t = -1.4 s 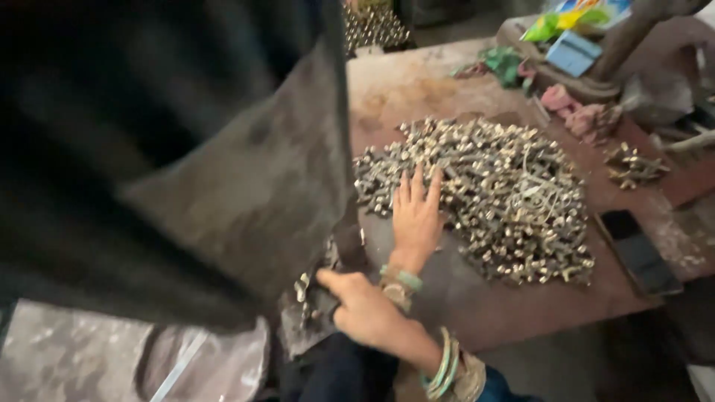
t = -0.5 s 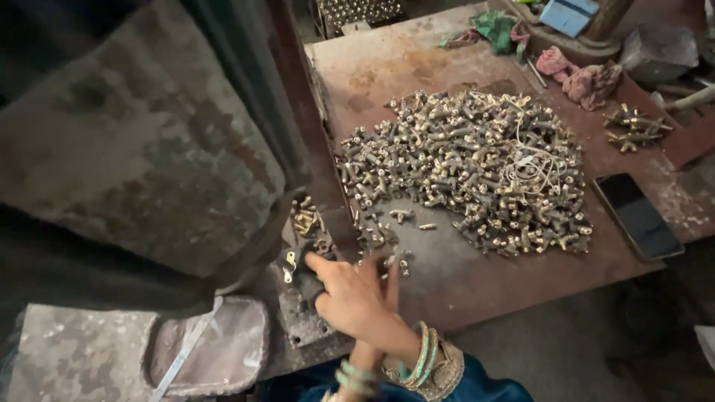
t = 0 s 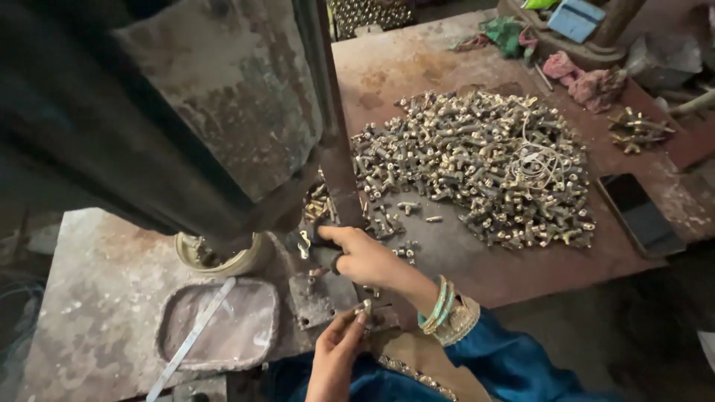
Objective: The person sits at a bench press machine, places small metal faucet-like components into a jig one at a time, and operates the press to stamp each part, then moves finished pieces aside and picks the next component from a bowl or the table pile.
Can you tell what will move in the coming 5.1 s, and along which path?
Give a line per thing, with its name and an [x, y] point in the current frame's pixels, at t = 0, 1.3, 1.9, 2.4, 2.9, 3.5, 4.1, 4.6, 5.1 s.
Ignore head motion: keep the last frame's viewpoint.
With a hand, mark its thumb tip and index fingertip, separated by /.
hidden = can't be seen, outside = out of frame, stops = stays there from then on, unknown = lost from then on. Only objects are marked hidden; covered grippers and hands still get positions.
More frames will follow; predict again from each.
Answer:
small tapered brass plug: [364, 307] [310, 284] hidden hidden [285, 343] [290, 316] [296, 291] [251, 284] [237, 276]
left hand: [360, 320]/[365, 311] [321, 317]/[317, 303] [361, 345]/[365, 317] [246, 365]/[248, 352] [288, 350]/[285, 340] [315, 326]/[304, 321] [303, 294]/[292, 285] [255, 305]/[240, 279] [248, 292]/[228, 266]
right hand: [340, 260]/[314, 236] [319, 259]/[301, 249] [340, 270]/[318, 245] [331, 273]/[307, 258] [327, 277]/[301, 255] [331, 278]/[307, 263] [340, 276]/[311, 254] [337, 267]/[322, 247] [323, 263]/[309, 248]

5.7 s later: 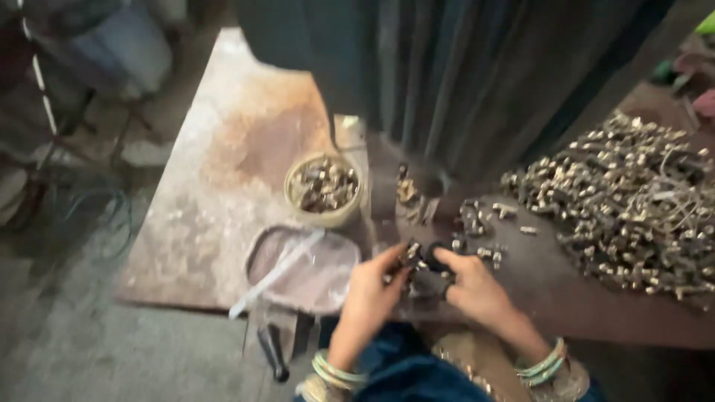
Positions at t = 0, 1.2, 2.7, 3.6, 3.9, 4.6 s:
brass valve body with two-hole flange: [413, 255] [429, 231] [426, 215] [425, 224] stops
small tapered brass plug: [400, 262] hidden hidden hidden [339, 306] [393, 297]
left hand: [405, 268]/[402, 240] [402, 241]/[399, 227] [418, 281]/[421, 260] [328, 305]/[332, 295] [334, 306]/[341, 298] [396, 306]/[392, 296]
right hand: [448, 286]/[436, 253] [441, 248]/[431, 238] [441, 232]/[421, 216] [441, 262]/[420, 233] [442, 251]/[424, 223] [439, 250]/[420, 227]

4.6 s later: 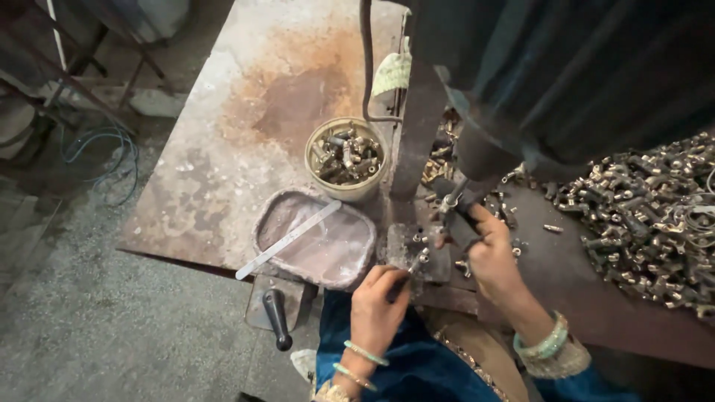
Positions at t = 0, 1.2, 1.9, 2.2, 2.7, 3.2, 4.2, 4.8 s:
brass valve body with two-hole flange: [449, 202] [441, 227] [442, 246] [532, 250] [580, 283] [587, 290] [552, 289] [442, 262]
small tapered brass plug: [407, 275] hidden hidden hidden [507, 261] [518, 270] stops
left hand: [407, 284]/[405, 273] [400, 242]/[415, 220] [441, 263]/[435, 244] [461, 266]/[453, 250] [510, 277]/[510, 256] [502, 254]/[502, 241] [459, 301]/[472, 288] [328, 275]/[329, 274]
right hand: [460, 232]/[443, 205] [463, 257]/[456, 227] [471, 271]/[465, 252] [549, 268]/[548, 249] [587, 301]/[575, 294] [594, 304]/[579, 299] [568, 303]/[548, 278] [452, 270]/[429, 263]

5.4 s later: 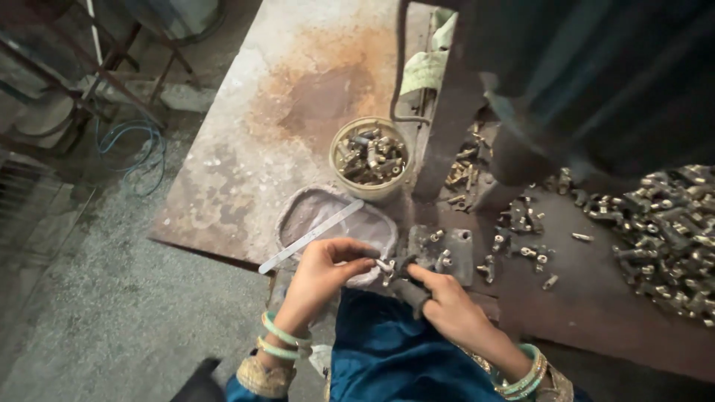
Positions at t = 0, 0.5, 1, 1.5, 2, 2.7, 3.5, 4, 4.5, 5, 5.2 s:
brass valve body with two-hole flange: [389, 271] [444, 234] [464, 204] [464, 208] [466, 211] [469, 214] [473, 204] [470, 213] stops
small tapered brass plug: [379, 264] hidden hidden hidden hidden [420, 248] hidden hidden hidden [411, 262] [434, 214]
left hand: [370, 265]/[375, 253] [443, 248]/[452, 235] [435, 228]/[434, 203] [438, 287]/[454, 253] [460, 276]/[453, 264] [419, 256]/[417, 238] [415, 268]/[414, 250] [408, 273]/[406, 257] [411, 275]/[409, 258] [412, 274]/[406, 254] [445, 246]/[431, 214]
right hand: [415, 291]/[406, 265] [457, 262]/[452, 240] [481, 227]/[467, 214] [490, 245]/[478, 214] [483, 246]/[466, 224] [472, 248]/[464, 234] [480, 239]/[463, 219] [485, 259]/[483, 226] [481, 244]/[481, 221] [476, 251]/[459, 229] [474, 250]/[463, 222]

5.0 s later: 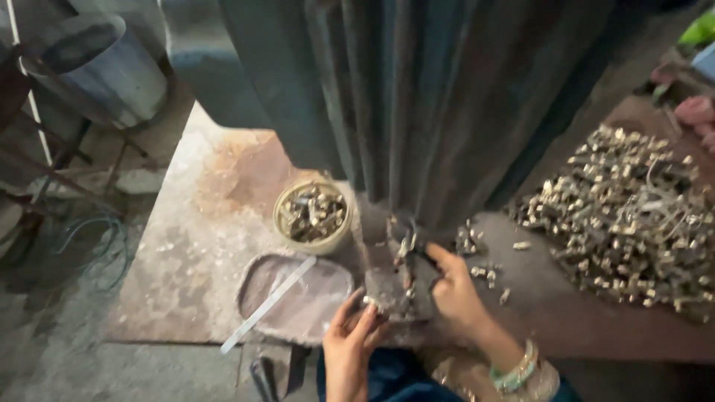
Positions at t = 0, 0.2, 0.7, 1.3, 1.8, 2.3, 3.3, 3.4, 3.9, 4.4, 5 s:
brass valve body with two-hole flange: [406, 247] [408, 241] [410, 241] [418, 234] [434, 272] [429, 304] [476, 305] [475, 302] [316, 292] [208, 286] [208, 286]
small tapered brass plug: [368, 300] [358, 256] [376, 274] [398, 247] hidden hidden [441, 340] [439, 340] [309, 347] [251, 389] [293, 355]
left hand: [369, 312]/[363, 293] [373, 282]/[357, 256] [371, 280]/[339, 273] [393, 265]/[386, 252] [406, 310]/[403, 288] [415, 321]/[413, 310] [430, 359]/[419, 338] [428, 359]/[414, 337] [305, 368]/[292, 353] outside [291, 369]/[277, 354]
right hand: [422, 277]/[403, 259] [424, 276]/[408, 252] [419, 263]/[411, 245] [421, 263]/[411, 241] [462, 290]/[455, 266] [457, 323]/[441, 297] [483, 317]/[483, 292] [484, 315]/[480, 292] [340, 301]/[326, 274] [216, 281]/[202, 258] [516, 289]/[508, 257]

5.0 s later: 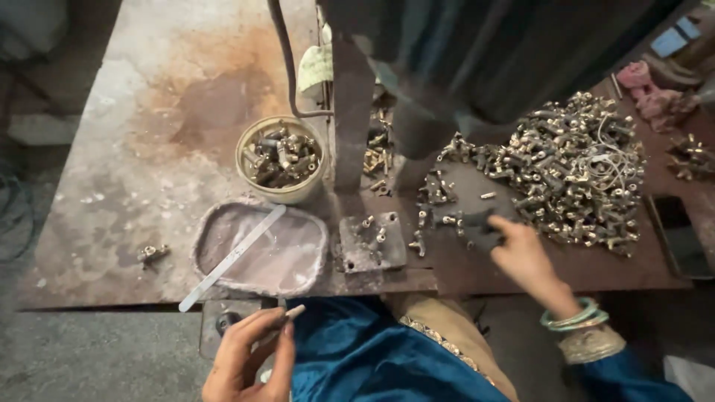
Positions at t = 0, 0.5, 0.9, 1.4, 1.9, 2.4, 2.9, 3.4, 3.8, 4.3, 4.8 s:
small tapered brass plug: [293, 313] [344, 305] [363, 295] [375, 293] [382, 299] [311, 285] [310, 277] [310, 270] [347, 259] hidden hidden
brass valve body with two-hole flange: hidden hidden hidden hidden hidden [487, 175] [424, 240] [384, 256] [360, 260] [410, 188] [409, 177]
cream plastic tub of brass parts: [281, 159] [281, 159] [281, 159] [281, 159] [281, 159] [281, 159] [281, 159] [281, 159] [281, 159] [281, 159] [298, 142]
left hand: [291, 328]/[276, 312] [340, 319]/[332, 301] [357, 307]/[353, 293] [368, 305]/[365, 290] [375, 309]/[372, 296] [312, 289]/[308, 280] [304, 286]/[307, 280] [298, 270]/[303, 260] [335, 263]/[334, 251] [404, 214]/[393, 185] [331, 174]/[252, 140]
right hand: [499, 246]/[492, 217] [535, 221]/[541, 203] [521, 204]/[519, 180] [514, 228]/[509, 200] [472, 155]/[474, 149] [489, 177]/[493, 157] [456, 239]/[439, 229] [396, 272]/[382, 273] [377, 280]/[372, 264] [411, 209]/[405, 190] [419, 208]/[402, 189]

